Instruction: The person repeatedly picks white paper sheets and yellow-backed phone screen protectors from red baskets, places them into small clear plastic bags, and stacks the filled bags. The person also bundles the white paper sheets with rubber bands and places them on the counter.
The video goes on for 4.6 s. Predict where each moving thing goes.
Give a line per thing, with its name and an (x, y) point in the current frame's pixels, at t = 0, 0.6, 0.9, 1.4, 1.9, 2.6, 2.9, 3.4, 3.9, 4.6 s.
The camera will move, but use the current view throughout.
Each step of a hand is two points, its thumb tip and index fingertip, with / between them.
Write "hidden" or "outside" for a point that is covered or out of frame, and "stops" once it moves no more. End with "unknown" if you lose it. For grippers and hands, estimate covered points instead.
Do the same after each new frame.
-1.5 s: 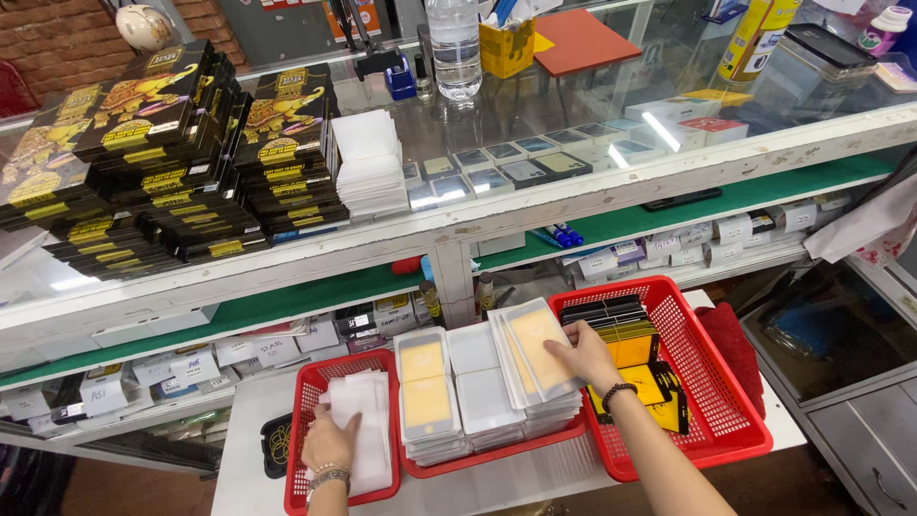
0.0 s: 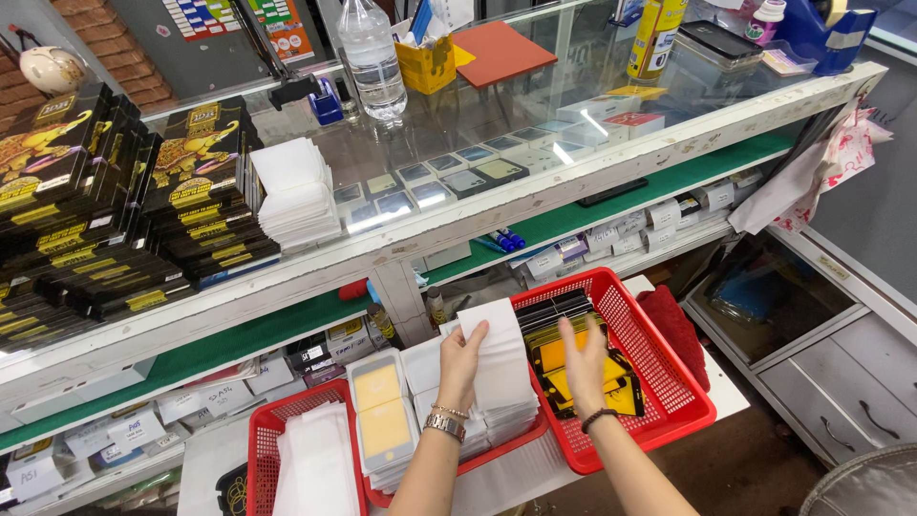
white paper sleeve: (496, 355) (317, 459) (294, 481) (294, 481) (294, 481) (294, 481) hidden hidden hidden hidden
white paper sleeve: hidden (478, 361) (487, 346) (484, 356) (493, 396) (368, 373) (319, 470) (304, 464) stops
yellow-backed screen protector: hidden (480, 360) (490, 345) (479, 330) (586, 352) (593, 396) (593, 396) (593, 396) hidden hidden
white paper sleeve: hidden hidden hidden hidden hidden (476, 364) (478, 364) (471, 343) (496, 346) (477, 362)
yellow-backed screen protector: hidden hidden hidden hidden hidden (476, 364) (478, 364) (471, 343) (497, 333) (576, 381)
left hand: (485, 324)/(490, 325) (301, 410)/(281, 419) (316, 390)/(280, 387) (480, 315)/(487, 317) (494, 358)/(497, 358) (336, 343)/(345, 372) (321, 437)/(287, 431) (464, 313)/(466, 311) (507, 330)/(508, 335) (474, 333)/(473, 334)
right hand: (560, 323)/(582, 314) (483, 374)/(511, 338) (503, 340)/(509, 329) (500, 343)/(490, 333) (623, 319)/(620, 317) (468, 360)/(486, 344) (472, 375)/(505, 323) (488, 338)/(481, 331) (521, 305)/(519, 295) (611, 339)/(626, 340)

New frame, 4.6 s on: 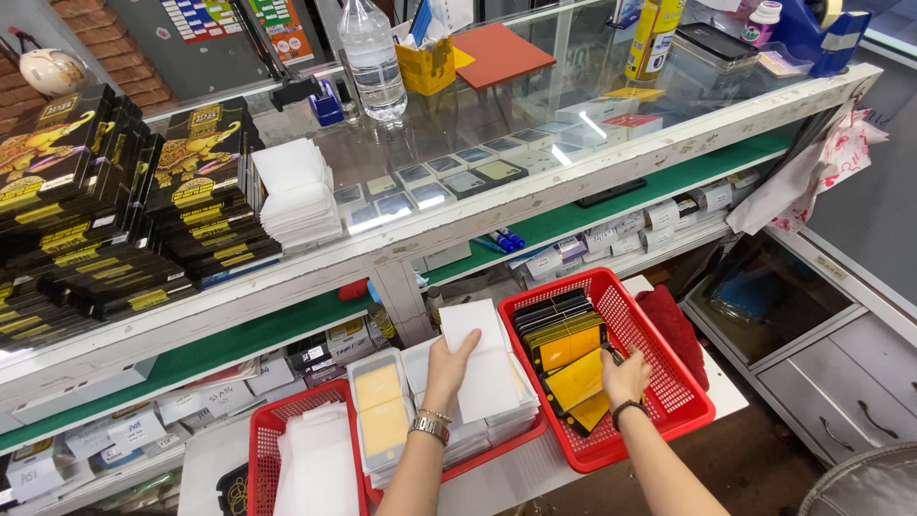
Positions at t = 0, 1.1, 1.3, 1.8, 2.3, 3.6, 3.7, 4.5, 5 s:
white paper sleeve: (481, 361) (311, 465) (311, 465) (311, 465) (311, 465) hidden hidden hidden hidden
white paper sleeve: hidden (466, 347) (454, 339) (491, 356) (515, 369) (359, 450) (318, 451) stops
yellow-backed screen protector: hidden (469, 346) (456, 338) (493, 346) (576, 300) (564, 387) (564, 387) hidden hidden
left hand: (478, 333)/(477, 334) (376, 354)/(368, 348) (441, 304)/(449, 305) (500, 329)/(502, 329) (504, 345)/(499, 356) (361, 439)/(318, 427) (348, 404)/(299, 399) (597, 409)/(566, 348) (583, 428)/(564, 367)
right hand: (612, 339)/(626, 339) (472, 341)/(475, 337) (471, 343)/(464, 339) (517, 314)/(512, 314) (618, 270)/(615, 271) (427, 354)/(423, 355) (451, 338)/(446, 338) (588, 376)/(603, 333) (602, 407)/(597, 352)

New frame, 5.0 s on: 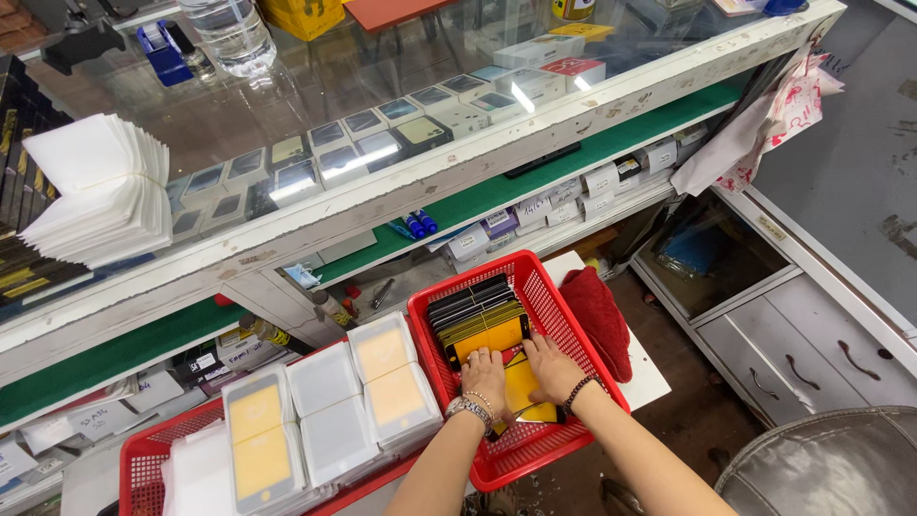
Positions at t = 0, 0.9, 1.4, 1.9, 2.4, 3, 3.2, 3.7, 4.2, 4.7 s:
stack of yellow-backed screen protectors: (521, 387) (528, 395) (520, 369) (501, 323) (377, 362) (379, 350) (376, 351) (325, 385) (233, 428) (142, 506)
left hand: (512, 424)/(495, 359) (506, 400)/(517, 382) (498, 374)/(503, 373) (505, 350)/(501, 347) (409, 418)/(372, 342) (408, 377)/(386, 320) (405, 378)/(381, 325) (298, 335)/(316, 334) (235, 420)/(266, 406) (137, 496)/(166, 475)
right hand: (533, 400)/(530, 340) (546, 387)/(535, 375) (542, 368)/(528, 347) (473, 333)/(520, 286) (353, 401)/(380, 323) (367, 410)/(386, 344) (373, 416)/(388, 343) (328, 451)/(349, 400) (245, 487)/(267, 462) outside/(210, 477)

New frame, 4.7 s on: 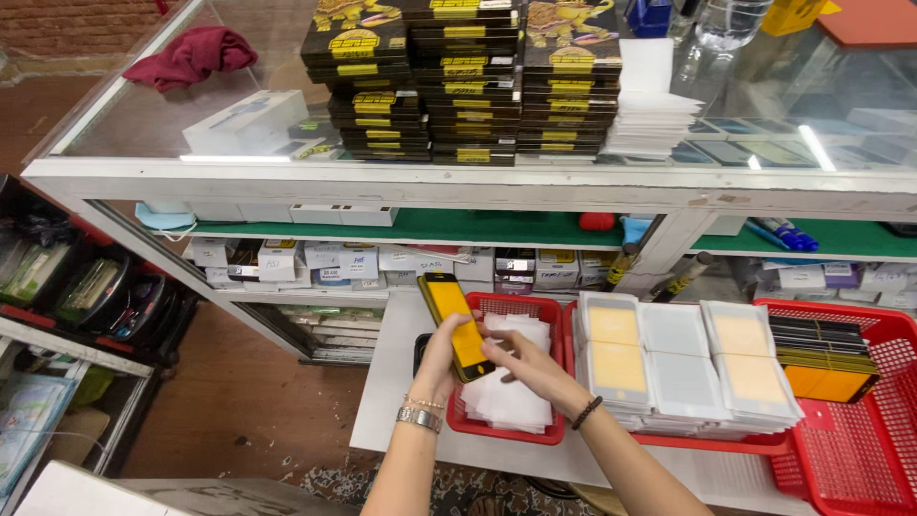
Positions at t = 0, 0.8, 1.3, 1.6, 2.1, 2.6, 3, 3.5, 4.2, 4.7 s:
stack of yellow-backed screen protectors: (457, 327) (392, 335) (393, 343) (395, 346) (388, 346) (480, 313) (602, 315) (722, 312) (880, 375) (862, 379)
yellow rubber band: hidden hidden hidden hidden (440, 333) (517, 296) (660, 268) (791, 324) (883, 372) (864, 370)
left hand: (464, 316)/(479, 313) (401, 331)/(416, 340) (401, 336)/(419, 344) (402, 340)/(417, 329) (395, 341)/(417, 332) (478, 304)/(509, 306) (598, 315)/(627, 301) (730, 320)/(723, 323) (850, 378)/(846, 323) (827, 379)/(825, 361)
right hand: (486, 349)/(497, 336) (431, 355)/(436, 363) (438, 355)/(441, 356) (434, 348)/(436, 350) (442, 328)/(446, 330) (536, 284)/(534, 291) (699, 259)/(664, 258) (802, 315)/(762, 330) (866, 361)/(821, 360) (835, 345)/(812, 346)

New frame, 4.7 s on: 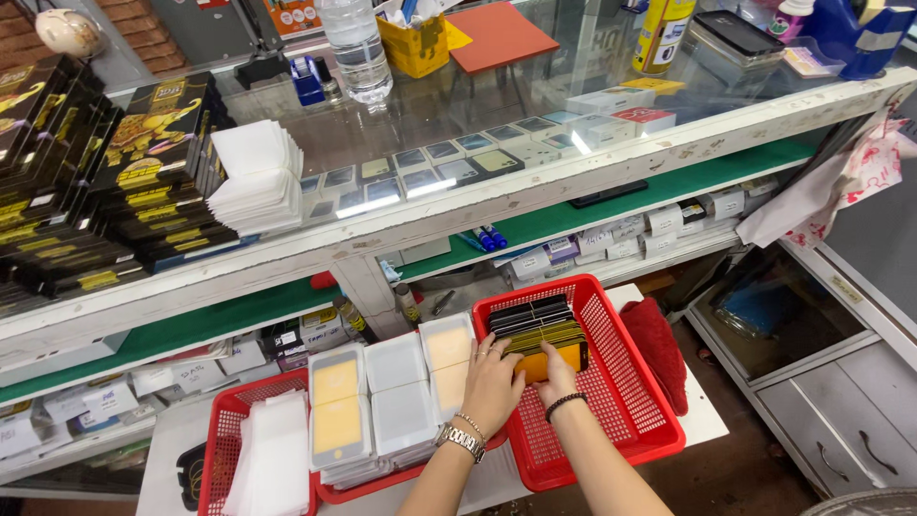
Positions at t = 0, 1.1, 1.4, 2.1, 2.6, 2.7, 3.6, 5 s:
stack of white paper sleeves: (272, 456) (286, 459) (287, 459) (288, 457) (274, 405) (291, 390) (367, 406) (341, 399)
yellow rubber band: (543, 355) (535, 378) stops
left hand: (520, 373)/(519, 358) (294, 437)/(249, 448) (307, 437)/(260, 449) (308, 444)/(291, 449) (269, 405)/(278, 377) (277, 392)/(298, 365) (311, 380)/(330, 357) (292, 381)/(334, 352)
right hand: (541, 334)/(538, 336) (279, 452)/(305, 430) (288, 446)/(290, 446) (301, 438)/(305, 439) (278, 402)/(316, 368) (290, 402)/(315, 358) (424, 368)/(440, 320) (364, 414)/(366, 372)

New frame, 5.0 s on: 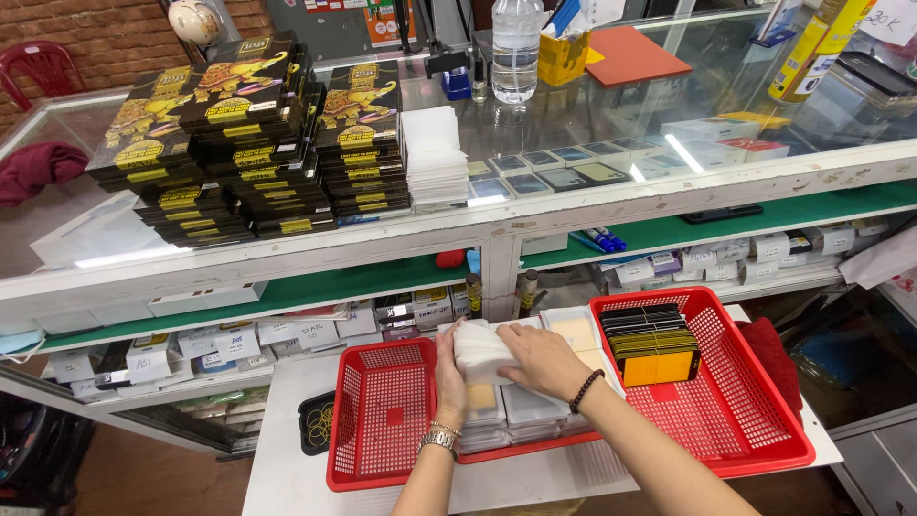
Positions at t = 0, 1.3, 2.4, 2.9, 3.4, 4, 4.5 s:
stack of white paper sleeves: (483, 353) (266, 431) (275, 431) (348, 386) (413, 369) (397, 404) (336, 445)
yellow rubber band: hidden hidden hidden (368, 346) (456, 357) (426, 375) (344, 389)
left hand: (434, 331)/(461, 315) (238, 417)/(268, 413) (250, 419)/(289, 409) (332, 367)/(355, 364) (402, 349)/(429, 348) (380, 388)/(406, 381) (311, 432)/(340, 420)
right hand: (497, 372)/(501, 334) (324, 437)/(331, 436) (323, 421)/(325, 412) (360, 360)/(359, 345) (453, 338)/(451, 346) (425, 360)/(423, 367) (337, 387)/(338, 391)

